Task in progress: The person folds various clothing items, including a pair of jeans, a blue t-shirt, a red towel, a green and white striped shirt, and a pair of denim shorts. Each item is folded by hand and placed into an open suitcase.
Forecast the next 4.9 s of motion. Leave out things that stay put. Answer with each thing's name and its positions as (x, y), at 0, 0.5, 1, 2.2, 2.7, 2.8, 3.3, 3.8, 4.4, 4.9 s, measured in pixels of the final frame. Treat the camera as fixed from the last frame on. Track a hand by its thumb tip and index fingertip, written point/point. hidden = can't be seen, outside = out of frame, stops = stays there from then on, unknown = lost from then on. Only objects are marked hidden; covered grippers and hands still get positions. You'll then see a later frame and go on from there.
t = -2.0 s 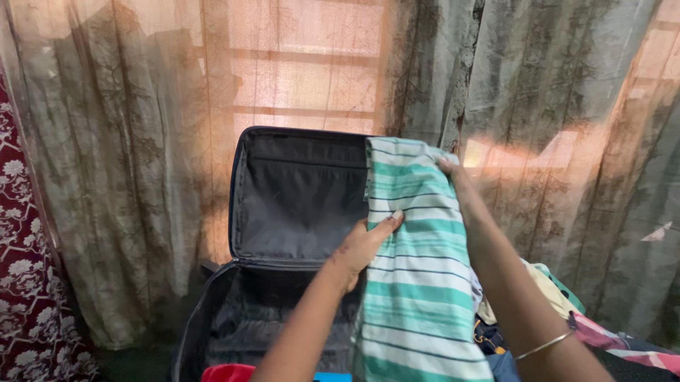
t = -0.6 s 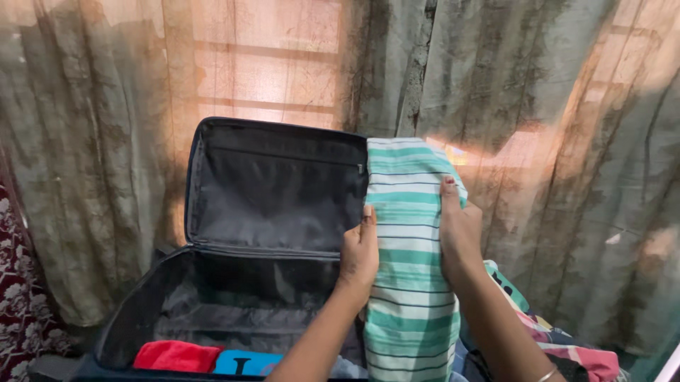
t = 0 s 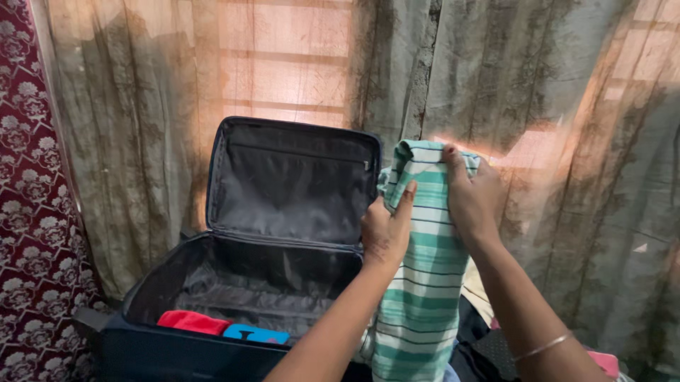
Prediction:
green and white striped shirt: (422, 255) (387, 258) (328, 231) (321, 238) (318, 252) (313, 247) (324, 257) (333, 208) (310, 178) (296, 195)
left hand: (414, 185)/(402, 200) (348, 178)/(371, 202) (326, 184)/(336, 194) (315, 184)/(312, 179) (302, 195)/(300, 205) (305, 193)/(303, 203) (321, 201)/(323, 213) (334, 248)/(316, 186) (292, 191)/(289, 182) (266, 187)/(297, 177)
right hand: (450, 151)/(450, 166) (406, 191)/(400, 201) (350, 192)/(364, 184) (339, 197)/(339, 189) (351, 185)/(336, 197) (349, 180)/(331, 198) (339, 224)/(332, 228) (365, 183)/(360, 188) (346, 176)/(336, 162) (319, 179)/(339, 168)

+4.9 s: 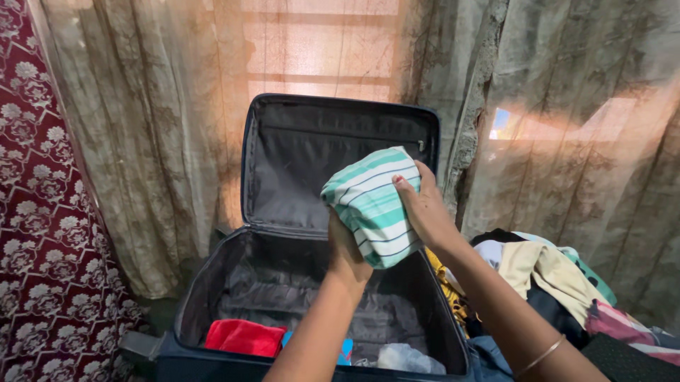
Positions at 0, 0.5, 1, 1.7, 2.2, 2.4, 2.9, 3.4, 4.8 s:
green and white striped shirt: (377, 206) (389, 212) (377, 221) (382, 259) (379, 308) (378, 319) (374, 308) (385, 321) (385, 321)
blue denim shorts: (489, 359) (489, 359) (489, 359) (489, 359) (489, 359) (489, 359) (489, 359) (489, 359) (585, 297)
left hand: (332, 194)/(369, 179) (353, 183)/(387, 186) (368, 197)/(380, 209) (374, 245)/(359, 259) (367, 297)/(350, 304) (362, 312)/(347, 317) (371, 313)/(361, 296) (370, 286)/(369, 291) (499, 306)/(481, 305)
right hand: (399, 181)/(415, 163) (427, 181)/(416, 181) (432, 186)/(416, 196) (410, 238)/(427, 250) (405, 294)/(415, 300) (401, 305)/(415, 302) (376, 306)/(390, 287) (392, 298)/(393, 298) (514, 279)/(517, 268)

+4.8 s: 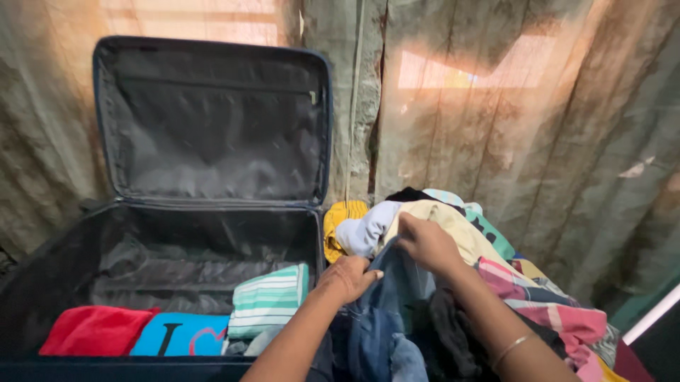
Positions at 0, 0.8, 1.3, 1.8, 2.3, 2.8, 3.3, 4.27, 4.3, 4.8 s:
blue denim shorts: (391, 289) (430, 172) (406, 300) (405, 299) (426, 243) (387, 193) (313, 220) (230, 200) (229, 204) (286, 204)
left hand: (380, 274)/(367, 273) (389, 161)/(386, 132) (402, 294)/(399, 269) (364, 256)/(359, 233) (367, 198)/(354, 163) (260, 50)/(270, 65) (311, 48)/(291, 70) (120, 24)/(96, 21) (114, 22)/(83, 16) (243, 93)/(221, 54)
right hand: (395, 245)/(402, 233) (558, 103)/(555, 111) (414, 245)/(416, 226) (360, 257)/(337, 225) (486, 115)/(493, 91) (561, 72)/(555, 35) (336, 78)/(375, 28) (274, 239)/(267, 210) (270, 240)/(267, 209) (313, 133)/(311, 138)

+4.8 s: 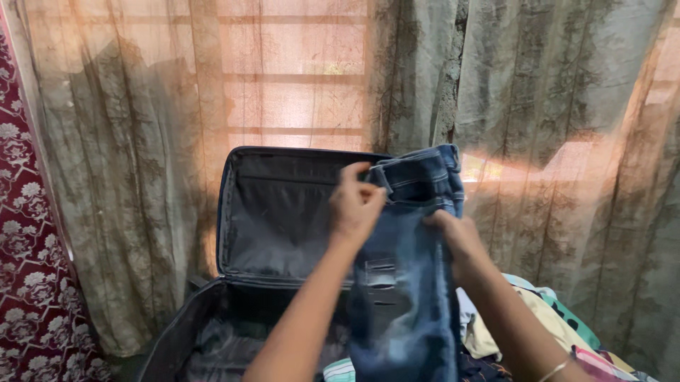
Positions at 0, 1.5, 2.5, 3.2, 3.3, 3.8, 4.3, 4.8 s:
blue denim shorts: (407, 271) (409, 306) (399, 302) (394, 251) (393, 244) (404, 264) (395, 300) (415, 310)
left hand: (385, 191)/(365, 167) (372, 239)/(375, 237) (353, 213)/(330, 215) (354, 223)/(395, 236) (348, 215)/(390, 222) (387, 247)/(391, 243) (407, 267)/(407, 257) (422, 288)/(422, 270)
right hand: (428, 218)/(421, 221) (450, 247)/(445, 234) (411, 259)/(412, 253) (409, 216)/(400, 224) (415, 214)/(399, 223) (429, 224)/(448, 218) (388, 239)/(406, 206) (415, 192)/(437, 221)

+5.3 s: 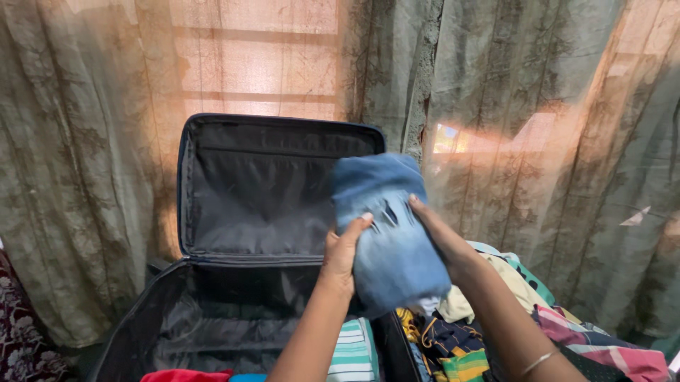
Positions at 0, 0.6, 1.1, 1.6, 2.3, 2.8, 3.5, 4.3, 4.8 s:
blue denim shorts: (389, 230) (355, 229) (348, 202) (344, 238) (301, 266) (270, 315) (258, 334) (266, 335) (243, 341)
left hand: (368, 218)/(371, 216) (311, 180)/(315, 184) (281, 195)/(294, 185) (313, 220)/(311, 232) (267, 244)/(271, 250) (237, 285)/(228, 309) (247, 313)/(237, 304) (268, 331)/(259, 307) (294, 251)/(298, 256)
right hand: (413, 199)/(401, 209) (388, 227)/(382, 226) (403, 210)/(388, 208) (396, 227)/(394, 223) (343, 262)/(345, 247) (301, 305)/(305, 278) (273, 331)/(280, 301) (277, 351)/(290, 319) (326, 259)/(323, 263)

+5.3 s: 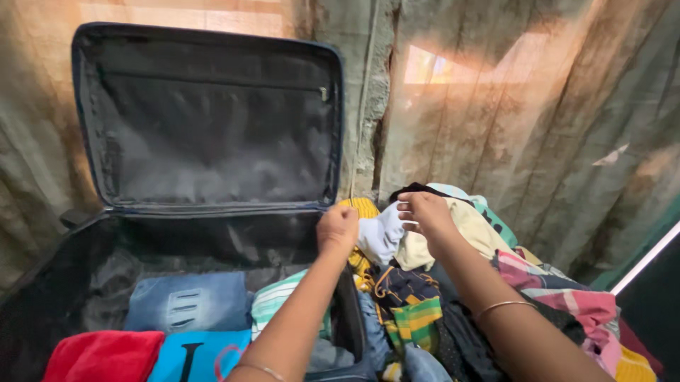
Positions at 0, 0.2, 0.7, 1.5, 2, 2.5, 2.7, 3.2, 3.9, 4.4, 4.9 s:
pale lavender-blue t-shirt: (381, 233) (381, 233) (378, 227) (445, 202) (453, 248) (425, 275) (421, 243) (433, 213) (394, 283) (386, 288) (343, 256)
left hand: (351, 208)/(351, 211) (377, 240)/(373, 239) (387, 261)/(376, 250) (362, 189)/(354, 188) (443, 251)/(432, 197) (397, 166)/(391, 164) (401, 138)/(389, 136) (330, 192)/(329, 190) (329, 231)/(331, 228) (335, 157)/(344, 183) (257, 138)/(263, 135)
right hand: (407, 198)/(399, 200) (415, 216)/(414, 218) (401, 221)/(404, 217) (469, 126)/(467, 135) (476, 161)/(473, 165) (431, 244)/(421, 215) (470, 179)/(458, 191) (598, 70)/(576, 67) (458, 185)/(463, 197) (358, 176)/(361, 161) (375, 206)/(358, 166)

